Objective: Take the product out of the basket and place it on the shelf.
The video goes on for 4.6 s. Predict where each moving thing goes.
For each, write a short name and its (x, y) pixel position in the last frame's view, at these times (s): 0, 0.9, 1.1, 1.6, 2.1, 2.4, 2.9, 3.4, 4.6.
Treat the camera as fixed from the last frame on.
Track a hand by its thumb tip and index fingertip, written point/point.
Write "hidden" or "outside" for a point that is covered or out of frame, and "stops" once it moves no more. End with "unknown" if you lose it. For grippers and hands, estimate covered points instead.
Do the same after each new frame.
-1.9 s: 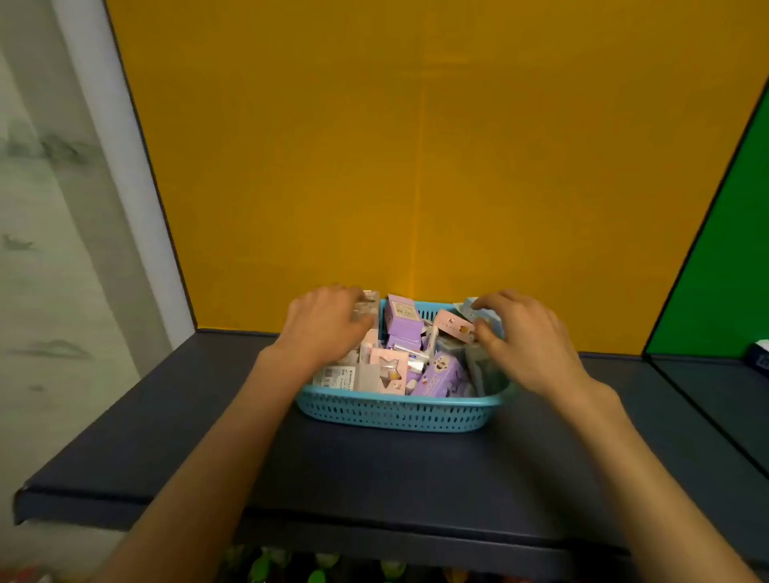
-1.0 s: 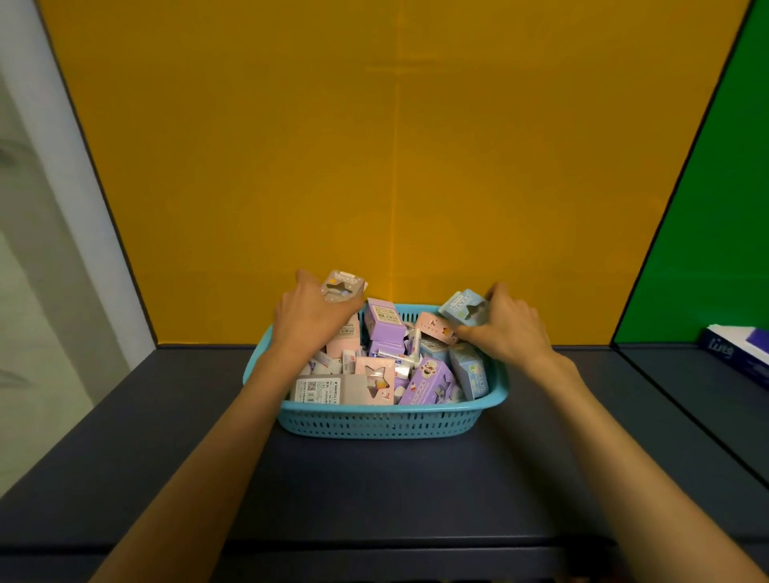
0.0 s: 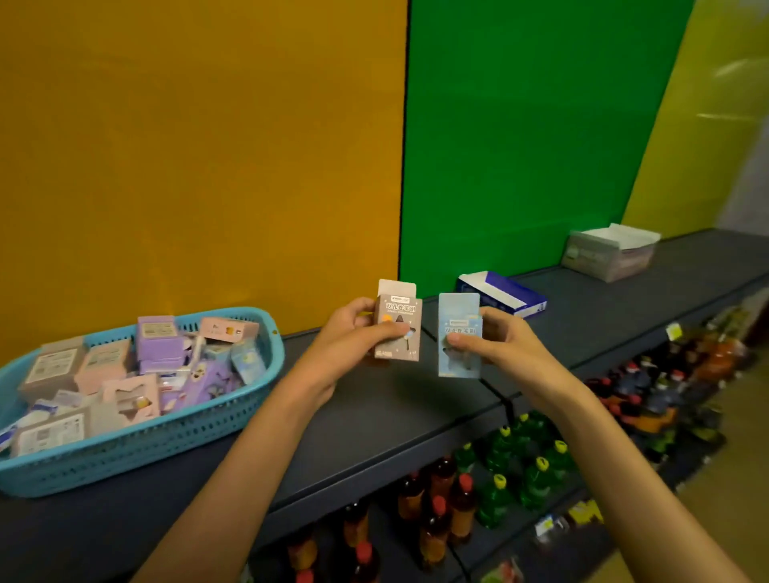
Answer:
brown small carton: (398, 323) (616, 304) (602, 275) (564, 257) (552, 257) stops
light blue small carton: (459, 335) (660, 308) (631, 288) (596, 252) (568, 253) stops
white eraser with blue sleeve: hidden hidden hidden (553, 270) (527, 241) (545, 260) hidden hidden hidden
left hand: (406, 325)/(396, 307) (620, 312)/(612, 291) (618, 280)/(591, 268) (568, 262)/(552, 257) (553, 264)/(542, 256) (550, 265)/(538, 260) (552, 251)/(535, 245) (537, 262)/(510, 255) (270, 390)/(226, 374)
right hand: (450, 337)/(451, 321) (660, 313)/(654, 296) (632, 295)/(628, 280) (593, 257)/(594, 242) (570, 255)/(564, 238) (568, 252)/(563, 238) (569, 233)/(559, 228) (543, 254)/(527, 247) (318, 341)/(300, 324)

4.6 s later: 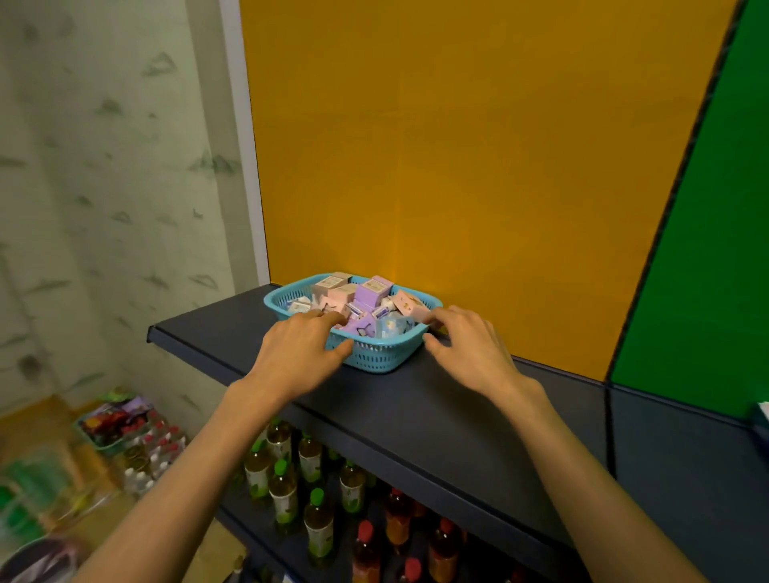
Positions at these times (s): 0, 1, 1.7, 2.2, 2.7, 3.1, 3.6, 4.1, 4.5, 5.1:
white eraser with blue sleeve: hidden hidden hidden (324, 281) (320, 284) (340, 278) (459, 335) (620, 434) (664, 436) (675, 408)
white eraser with blue sleeve: hidden (381, 308) (381, 311) (381, 312) (370, 313) (384, 293) (519, 381) (741, 498) (760, 478) (731, 422)
left hand: (353, 338)/(346, 315) (362, 318)/(367, 310) (340, 283)/(344, 279) (326, 286)/(330, 278) (322, 289)/(326, 281) (343, 285)/(345, 276) (460, 344)/(467, 336) (635, 460)/(639, 438) (672, 460)/(672, 434) (680, 416)/(687, 408)
right hand: (422, 334)/(422, 315) (392, 295)/(393, 294) (364, 307)/(372, 312) (380, 316)/(383, 303) (363, 327)/(370, 306) (375, 296)/(384, 295) (506, 395)/(518, 380) (719, 505)/(717, 485) (740, 483)/(745, 472) (735, 429)/(724, 418)

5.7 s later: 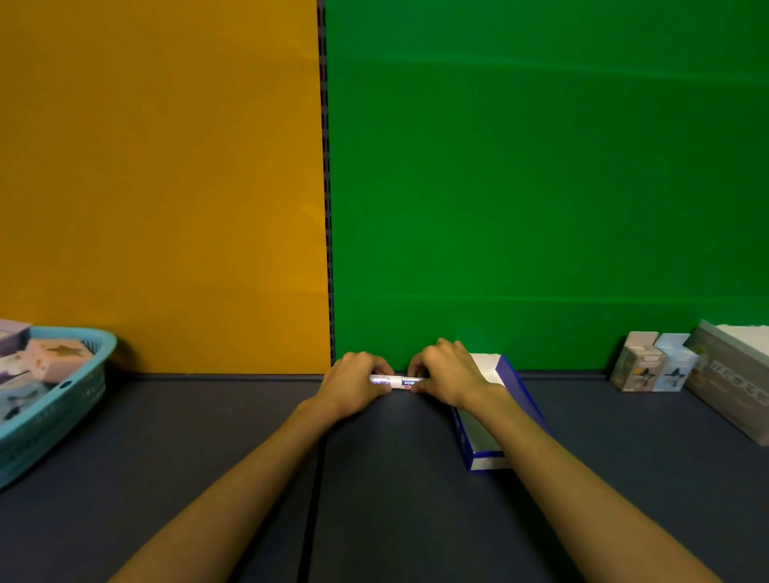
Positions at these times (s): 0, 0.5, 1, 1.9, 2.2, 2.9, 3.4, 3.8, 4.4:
purple small carton: (11, 334) (11, 334) (11, 334) (11, 334) (11, 334) (3, 338) outside outside outside
pink small carton: (56, 358) (56, 358) (56, 358) (56, 358) (56, 358) (56, 358) (51, 357) (30, 357) outside
left hand: (388, 386)/(393, 375) (371, 369)/(366, 350) (199, 409)/(192, 372) outside outside outside outside outside outside
right hand: (409, 382)/(408, 370) (385, 368)/(382, 359) (239, 379)/(235, 364) outside outside (34, 355)/(50, 339) (15, 347)/(72, 357) outside/(44, 334) outside

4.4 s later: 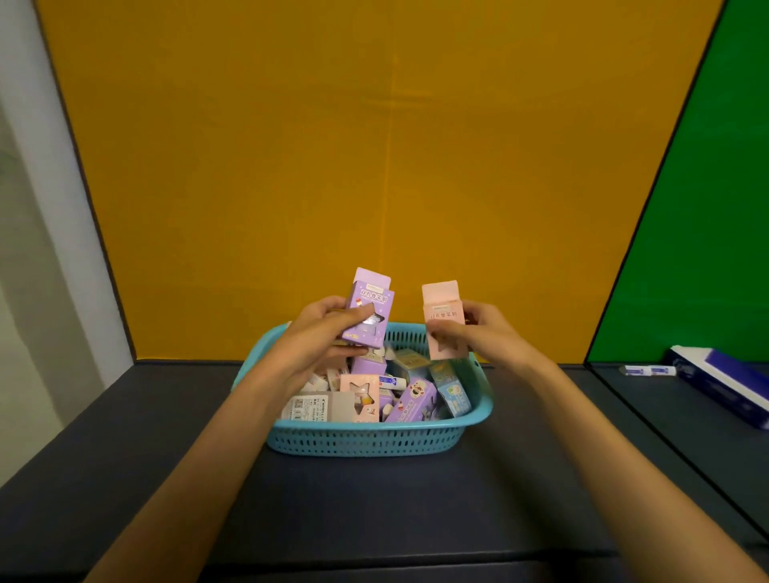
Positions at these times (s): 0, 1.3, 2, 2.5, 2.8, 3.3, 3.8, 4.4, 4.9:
purple small carton: (369, 309) outside outside outside outside outside stops
pink small carton: (445, 321) outside outside outside outside stops
left hand: (373, 310)/(368, 312) outside outside outside outside outside/(761, 348) outside outside/(736, 393) (697, 523)/(631, 479)
right hand: (430, 323)/(432, 310) outside outside outside outside outside outside outside/(744, 381) (686, 475)/(650, 453)

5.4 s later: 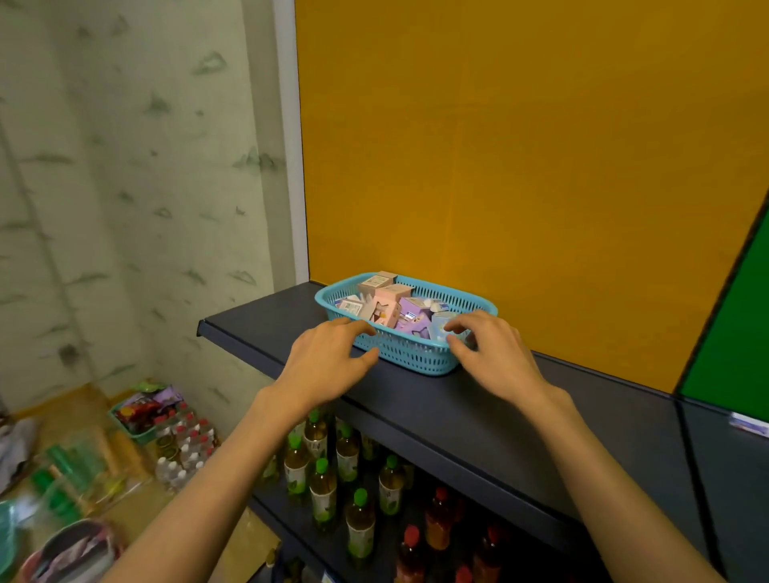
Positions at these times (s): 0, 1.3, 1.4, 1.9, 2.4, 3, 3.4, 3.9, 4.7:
white eraser with blue sleeve: hidden hidden (437, 306) (414, 274) (389, 263) (417, 271) (501, 342) (708, 478) (735, 425)
white eraser with blue sleeve: (410, 317) (410, 317) (410, 317) (410, 317) (409, 316) (441, 296) (543, 376) outside outside
left hand: (380, 344)/(378, 327) (435, 310)/(435, 302) (434, 309)/(434, 303) (415, 277)/(417, 275) (388, 267)/(393, 258) (421, 278)/(424, 269) (502, 355)/(507, 343) (731, 497)/(728, 490) (748, 432)/(746, 415)
right hand: (447, 334)/(445, 324) (449, 293)/(451, 295) (447, 291)/(447, 294) (419, 308)/(421, 305) (414, 327)/(416, 319) (440, 308)/(451, 301) (543, 386)/(551, 384) outside outside

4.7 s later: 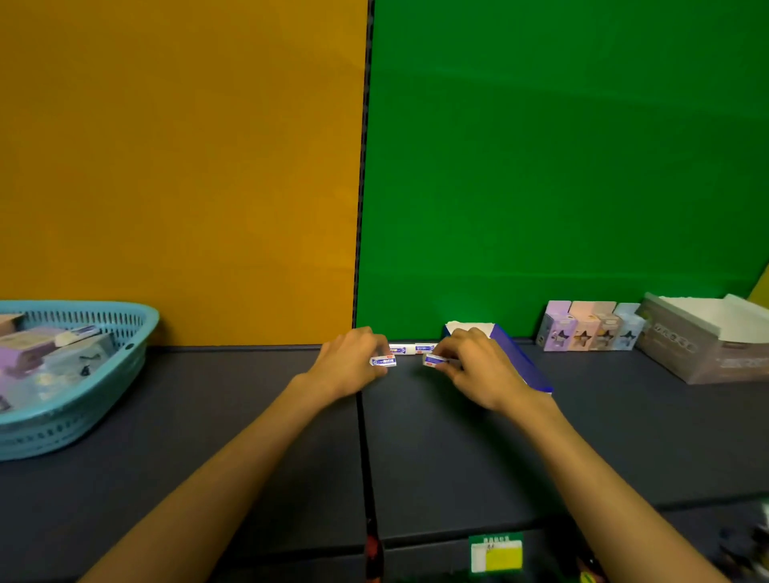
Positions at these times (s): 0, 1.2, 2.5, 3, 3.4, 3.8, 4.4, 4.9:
white eraser with blue sleeve: (436, 361) (413, 358) stops
left hand: (389, 364)/(387, 350) (403, 338)/(397, 328) outside outside outside outside outside outside
right hand: (435, 361)/(435, 353) (420, 336)/(415, 336) outside outside outside outside outside outside

